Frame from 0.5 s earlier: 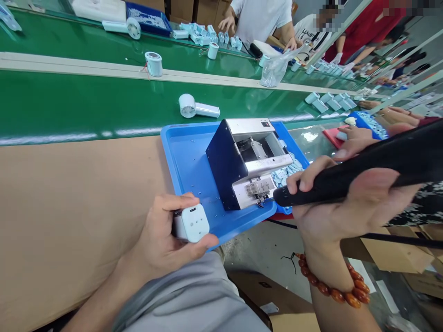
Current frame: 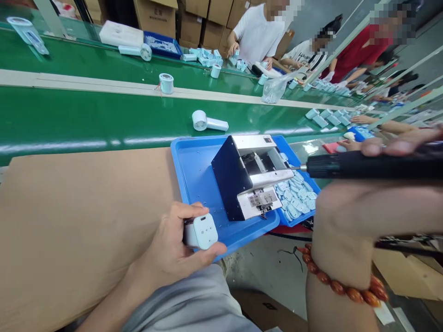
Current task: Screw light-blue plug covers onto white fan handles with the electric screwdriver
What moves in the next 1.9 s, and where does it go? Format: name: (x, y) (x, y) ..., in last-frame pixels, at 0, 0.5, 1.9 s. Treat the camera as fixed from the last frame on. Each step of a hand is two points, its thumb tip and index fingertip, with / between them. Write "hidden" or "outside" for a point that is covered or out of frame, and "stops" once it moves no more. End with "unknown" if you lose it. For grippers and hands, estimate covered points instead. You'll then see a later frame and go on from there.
black electric screwdriver: hidden (398, 183) (361, 160)

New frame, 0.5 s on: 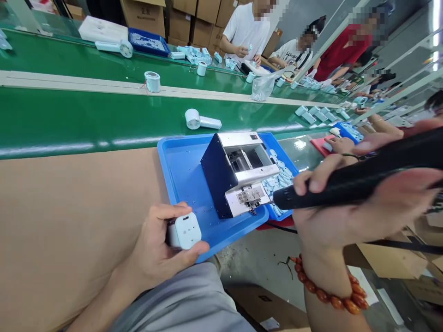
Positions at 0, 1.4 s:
black electric screwdriver: (367, 175) (334, 154)
right hand: (439, 172)/(431, 125) (316, 167)/(330, 146)

